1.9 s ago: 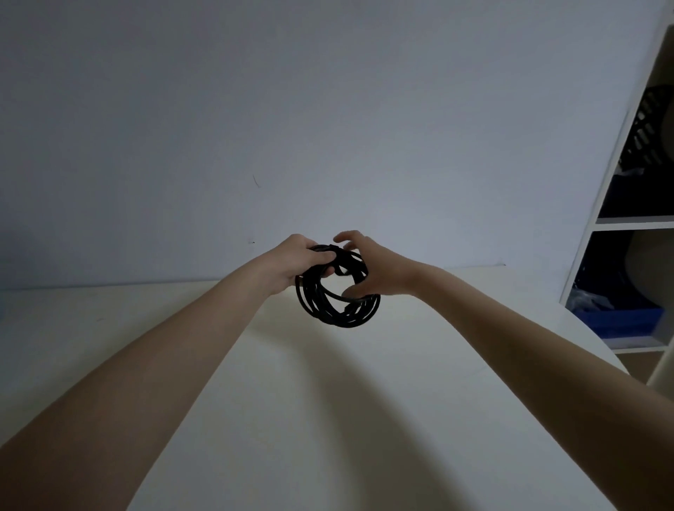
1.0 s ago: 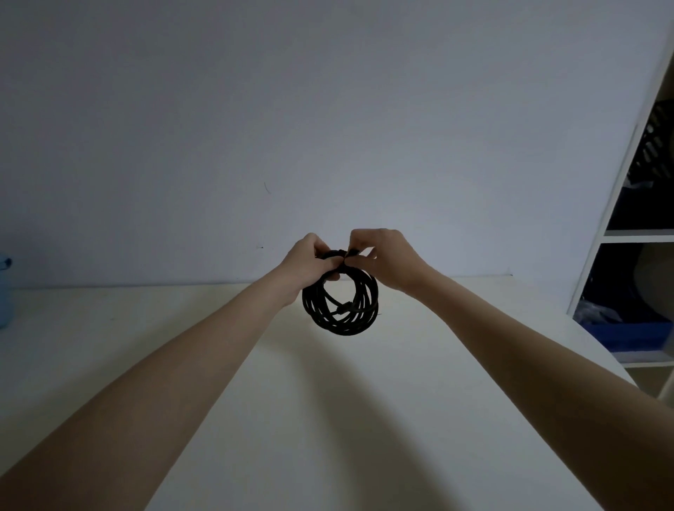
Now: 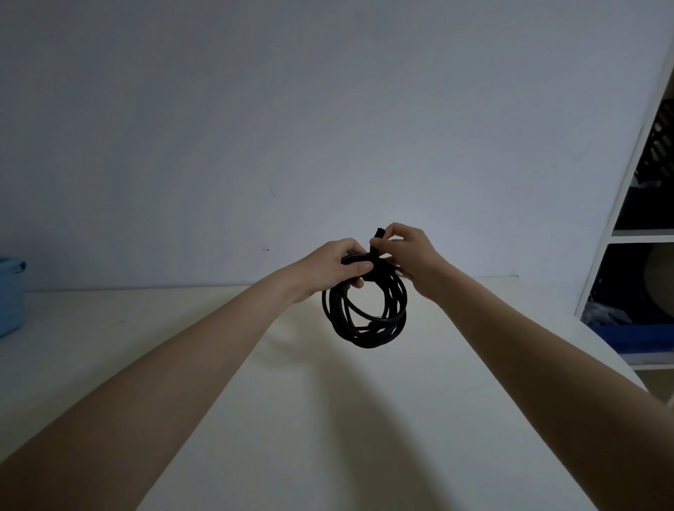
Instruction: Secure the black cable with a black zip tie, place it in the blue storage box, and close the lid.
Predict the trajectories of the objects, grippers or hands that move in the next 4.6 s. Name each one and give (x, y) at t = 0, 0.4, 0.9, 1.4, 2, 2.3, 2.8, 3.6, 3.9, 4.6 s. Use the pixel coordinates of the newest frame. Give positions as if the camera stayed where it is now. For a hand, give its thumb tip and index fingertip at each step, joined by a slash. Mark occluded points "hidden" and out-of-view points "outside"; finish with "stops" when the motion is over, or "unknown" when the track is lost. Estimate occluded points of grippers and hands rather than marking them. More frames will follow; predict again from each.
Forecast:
coiled black cable: (364, 300) (365, 298) (360, 299) (371, 294) (376, 297) (374, 303) (360, 286) (347, 287) (343, 285) (348, 292)
black cable tie: (376, 248) (377, 243) (372, 240) (377, 243) (385, 244) (384, 261) (358, 265) (340, 263) stops
left hand: (370, 264)/(369, 259) (361, 265)/(362, 257) (361, 264)/(363, 258) (370, 258)/(375, 252) (381, 267)/(386, 255) (380, 273)/(385, 263) (358, 261)/(357, 259) (337, 266)/(335, 264) (334, 264)/(333, 263) (338, 268)/(338, 268)
right hand: (373, 241)/(384, 247) (384, 222)/(392, 230) (377, 219)/(383, 224) (375, 235)/(382, 239) (381, 249)/(388, 248) (383, 272)/(379, 271) (362, 242)/(355, 244) (353, 262)/(350, 260) (340, 292)/(350, 271) (345, 258)/(347, 258)

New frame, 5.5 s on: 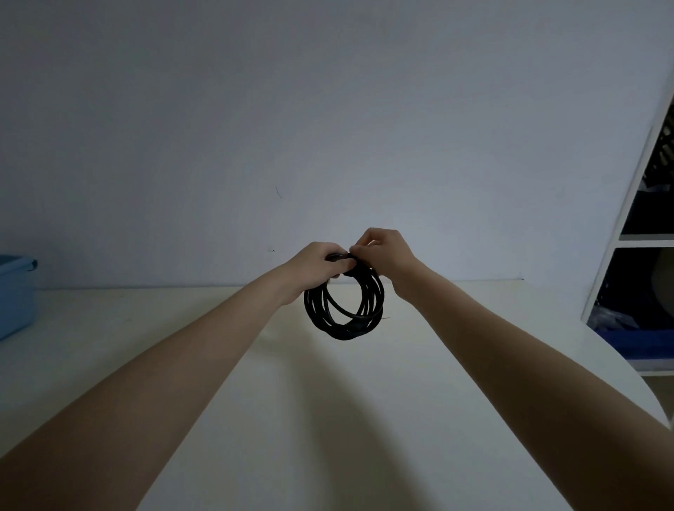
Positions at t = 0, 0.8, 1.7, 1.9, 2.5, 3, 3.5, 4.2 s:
coiled black cable: (344, 297) (324, 299) outside outside outside outside hidden hidden
black cable tie: (351, 259) hidden outside hidden hidden hidden hidden hidden
blue storage box: (16, 295) (16, 295) (16, 295) (16, 295) (16, 295) (16, 295) (16, 295) outside
left hand: (353, 260)/(353, 264) (330, 267)/(325, 277) outside outside outside outside outside outside
right hand: (352, 251)/(357, 254) (323, 269)/(321, 262) outside outside outside outside (1, 250)/(13, 257) (50, 269)/(62, 271)

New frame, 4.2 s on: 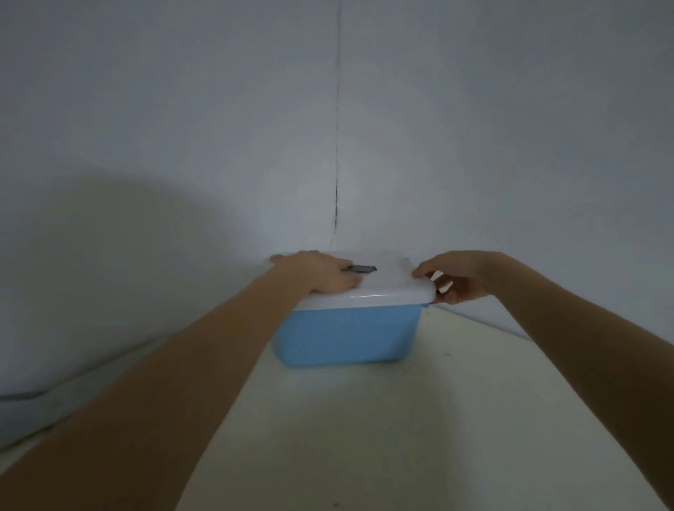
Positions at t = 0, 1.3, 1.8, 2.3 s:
blue storage box: (349, 320) (358, 321) (358, 316) (362, 282)
white lid with grey handle: (350, 277) (360, 279) (364, 271) (364, 243)
left hand: (359, 276)/(346, 262) (283, 263)/(273, 267) (369, 278)/(341, 267) (357, 257)/(351, 254)
right hand: (412, 279)/(417, 283) (416, 272)/(415, 289) (375, 300)/(401, 280) (363, 278)/(387, 275)

